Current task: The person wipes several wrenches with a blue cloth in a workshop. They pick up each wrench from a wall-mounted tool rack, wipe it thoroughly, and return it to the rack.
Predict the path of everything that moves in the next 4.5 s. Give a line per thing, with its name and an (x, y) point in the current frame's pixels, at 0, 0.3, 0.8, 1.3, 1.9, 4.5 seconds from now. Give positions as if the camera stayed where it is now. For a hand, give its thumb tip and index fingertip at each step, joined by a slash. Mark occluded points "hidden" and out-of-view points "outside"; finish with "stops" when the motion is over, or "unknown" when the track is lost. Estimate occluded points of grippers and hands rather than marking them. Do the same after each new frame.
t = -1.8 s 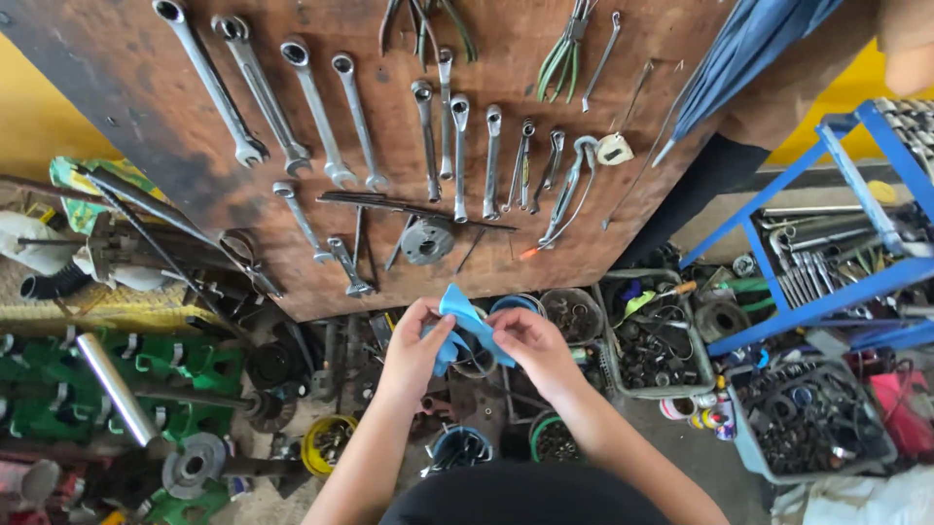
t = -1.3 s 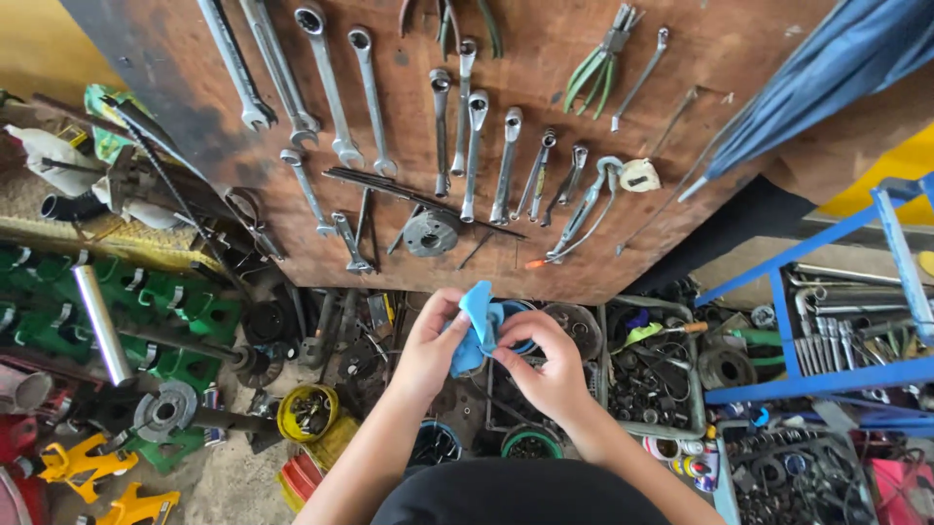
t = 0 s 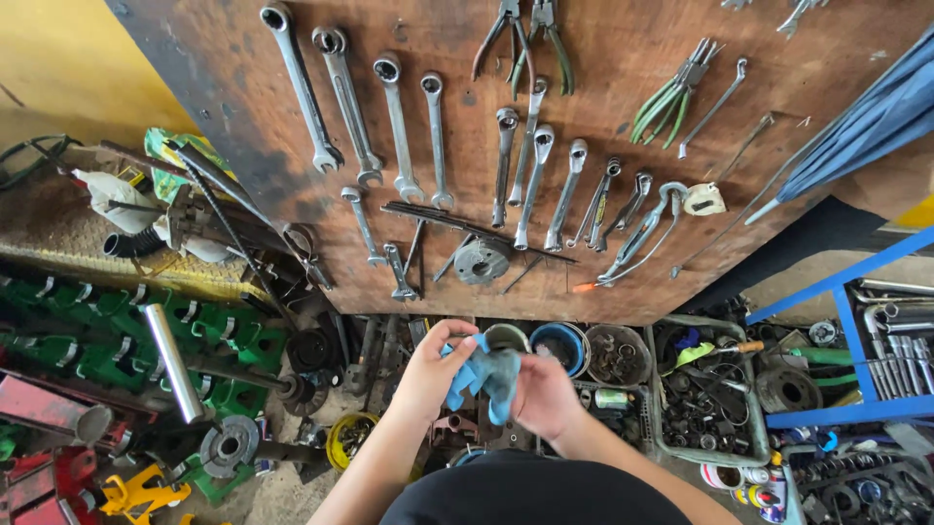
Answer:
small clean blue cloth: (463, 373) (468, 379) (463, 370) (454, 389) (428, 382) (405, 358)
grease-stained blue cloth: (501, 384) (506, 393) (498, 371) (519, 355) (499, 316) outside
left hand: (471, 342)/(471, 334) (489, 346)/(492, 337) (475, 350)/(474, 337) (450, 369)/(451, 362) (433, 360)/(437, 361) (398, 366)/(412, 363)
right hand: (516, 354)/(494, 355) (505, 394)/(490, 377) (506, 361)/(487, 363) (528, 345)/(517, 349) (509, 303)/(498, 302) outside

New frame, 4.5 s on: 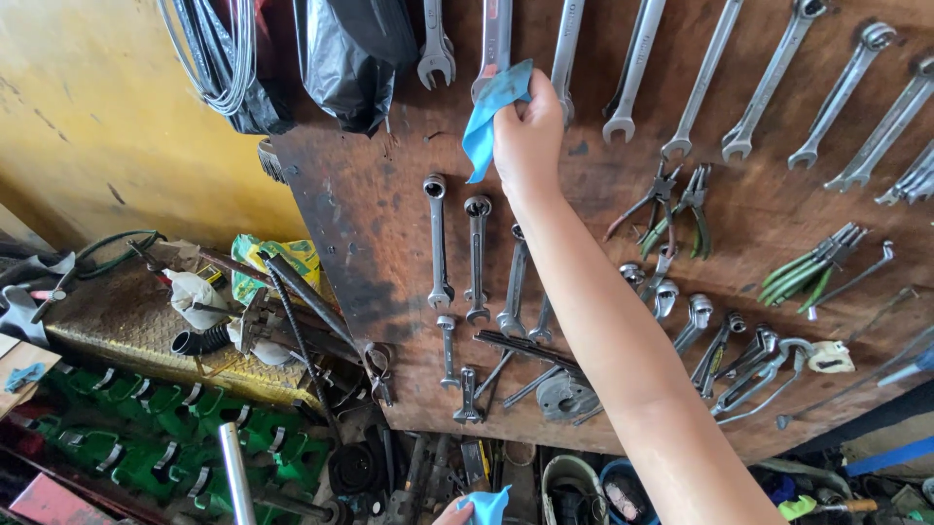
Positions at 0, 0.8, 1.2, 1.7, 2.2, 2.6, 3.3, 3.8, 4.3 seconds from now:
small clean blue cloth: (486, 508) (477, 451) (534, 469) (539, 501) (533, 521) outside (539, 519) outside outside
grease-stained blue cloth: (492, 117) outside outside outside outside outside outside stops
silver combination wrench with red label: (496, 32) (512, 455) (587, 476) (573, 494) (559, 518) (553, 523) outside outside outside
left hand: (479, 518)/(492, 513) (437, 447)/(462, 425) (488, 457)/(521, 431) (502, 466)/(529, 445) (503, 471)/(533, 466) (520, 482)/(535, 486) (522, 465)/(541, 466) (548, 477)/(566, 471) (567, 486)/(582, 479)
right hand: (493, 86)/(494, 76) outside outside outside outside outside outside stops

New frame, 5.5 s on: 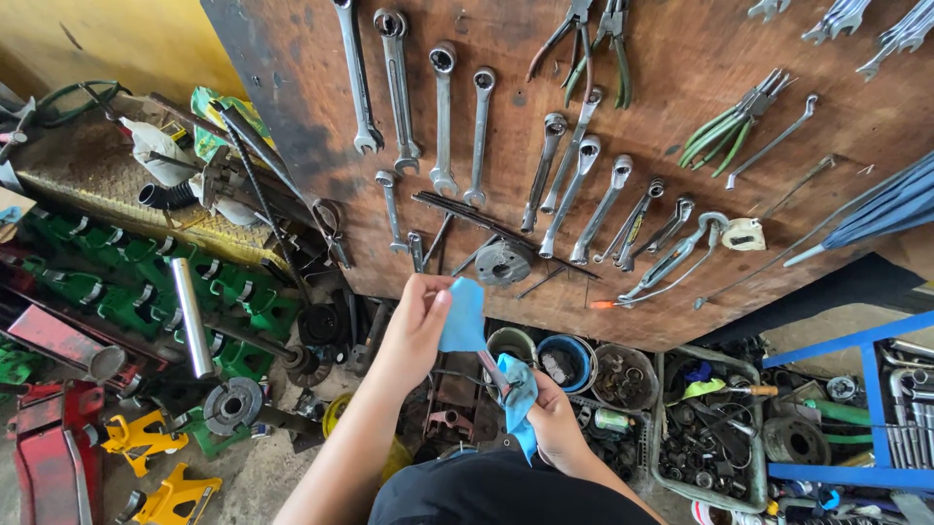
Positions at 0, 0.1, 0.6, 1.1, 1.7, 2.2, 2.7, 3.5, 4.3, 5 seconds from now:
small clean blue cloth: (463, 316) (456, 314) (469, 366) (503, 427) (445, 351) (474, 379) (477, 363) (469, 307) (490, 363) (494, 387)
grease-stained blue cloth: (518, 403) (518, 400) (570, 381) (607, 361) (508, 425) (576, 384) (520, 412) (512, 367) (556, 355) (561, 342)
silver combination wrench with red label: (487, 360) (486, 358) (519, 363) (552, 385) (472, 378) (523, 379) (501, 381) (526, 349) (571, 337) (543, 343)
left hand: (444, 295)/(450, 289) (443, 296)/(439, 290) (442, 359)/(450, 343) (487, 428)/(503, 404) (422, 319)/(435, 311) (449, 352)/(458, 342) (463, 332)/(474, 319) (438, 308)/(444, 302) (481, 349)/(485, 343) (496, 374)/(501, 370)
right hand: (514, 393)/(507, 375) (514, 392)/(508, 377) (572, 363)/(568, 356) (610, 349)/(603, 341) (503, 419)/(496, 417) (584, 393)/(579, 388) (517, 400)/(503, 390) (536, 355)/(526, 345) (584, 335)/(571, 321) (584, 324)/(564, 313)

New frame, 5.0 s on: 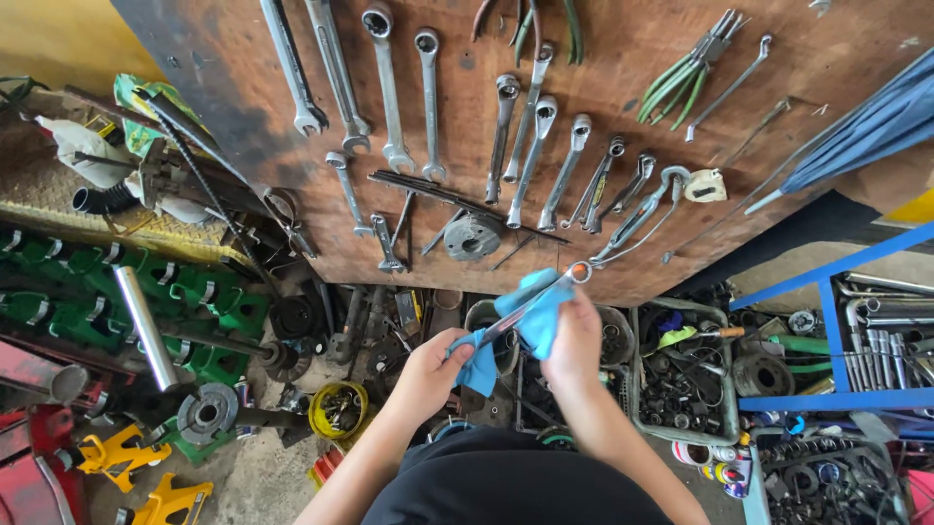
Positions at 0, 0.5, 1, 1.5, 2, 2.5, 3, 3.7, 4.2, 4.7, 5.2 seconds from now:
small clean blue cloth: (474, 362) (431, 350) (420, 347) (422, 356) (453, 356) (434, 349) (426, 352) (419, 354) (465, 375) (435, 361) (465, 382)
grease-stained blue cloth: (536, 309) (550, 318) (568, 318) (534, 329) (550, 320) (538, 335) (541, 362) (557, 382) (540, 329) (556, 370) (567, 371)
silver combination wrench with red label: (518, 312) (493, 317) (487, 315) (484, 334) (508, 332) (488, 333) (479, 340) (471, 362) (500, 330) (490, 351) (515, 356)
left hand: (475, 348)/(479, 344) (435, 336)/(436, 329) (420, 330)/(424, 328) (424, 341)/(425, 337) (449, 346)/(452, 343) (436, 335)/(436, 336) (430, 333)/(437, 341) (427, 344)/(428, 343) (454, 351)/(465, 355) (439, 348)/(436, 348) (466, 361)/(467, 370)
right hand: (557, 288)/(536, 280) (558, 305)/(546, 285) (602, 299)/(572, 297) (541, 325)/(545, 313) (589, 301)/(574, 304) (562, 312)/(552, 321) (570, 336)/(538, 323) (543, 364)/(542, 374) (568, 298)/(546, 294) (554, 334)/(546, 339) (588, 331)/(568, 339)

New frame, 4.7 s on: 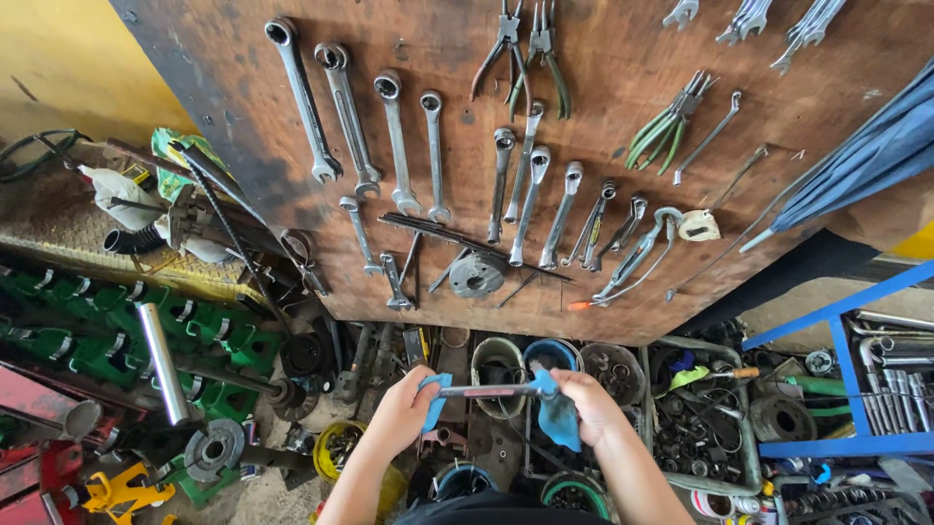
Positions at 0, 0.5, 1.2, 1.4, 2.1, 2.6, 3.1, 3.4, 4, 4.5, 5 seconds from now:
small clean blue cloth: (433, 400) (464, 421) (538, 454) (505, 427) (527, 444) (468, 378) (472, 386) (438, 363) (431, 346) (459, 364) (457, 376)
grease-stained blue cloth: (556, 411) (566, 413) (616, 409) (611, 419) (603, 399) (584, 434) (585, 390) (559, 436) (525, 364) (477, 351) (478, 352)
silver combination wrench with red label: (489, 391) (514, 396) (579, 406) (558, 395) (566, 401) (516, 390) (523, 367) (481, 388) (488, 318) (518, 322) (515, 320)
left hand: (437, 387)/(435, 387) (465, 400)/(466, 409) (535, 425)/(536, 434) (510, 403)/(509, 406) (511, 412)/(521, 420) (467, 355)/(468, 361) (462, 363)/(467, 369) (442, 344)/(439, 340) (418, 316)/(432, 323) (451, 338)/(455, 340) (443, 341)/(453, 348)
right hand: (553, 374)/(546, 379) (586, 372)/(567, 380) (650, 380)/(630, 374) (627, 384)/(617, 376) (636, 367)/(617, 365) (587, 389)/(576, 401) (605, 357)/(583, 351) (540, 415)/(542, 424) (555, 338)/(534, 323) (488, 335)/(471, 334) (477, 343)/(469, 352)

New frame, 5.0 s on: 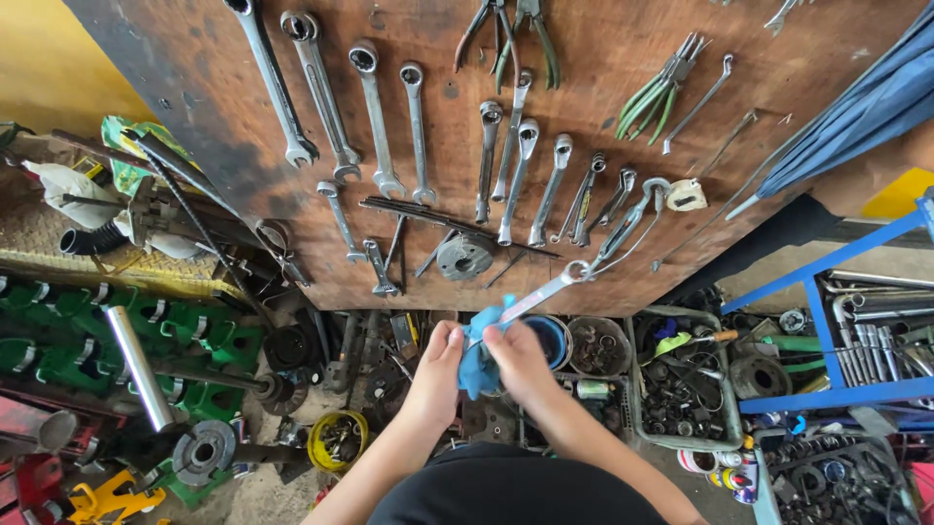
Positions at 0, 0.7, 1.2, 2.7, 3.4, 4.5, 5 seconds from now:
small clean blue cloth: (470, 365) (472, 358) (451, 370) (455, 335) (439, 327) (500, 395) (457, 379)
grease-stained blue cloth: (489, 338) (545, 321) (495, 369) (528, 349) (518, 358) (529, 340) (449, 347)
silver combination wrench with red label: (525, 303) (523, 314) (472, 345) (515, 323) (503, 327) (524, 337) (464, 306)
left hand: (453, 330)/(464, 336) (472, 360)/(458, 351) (439, 341)/(437, 342) (445, 355)/(449, 342) (433, 346)/(430, 335) (491, 415)/(496, 410) (448, 383)/(448, 377)
right hand: (488, 329)/(479, 339) (567, 277)/(546, 282) (513, 320)/(498, 326) (562, 310)/(540, 306) (553, 319)/(529, 316) (543, 310)/(526, 320) (450, 347)/(440, 350)

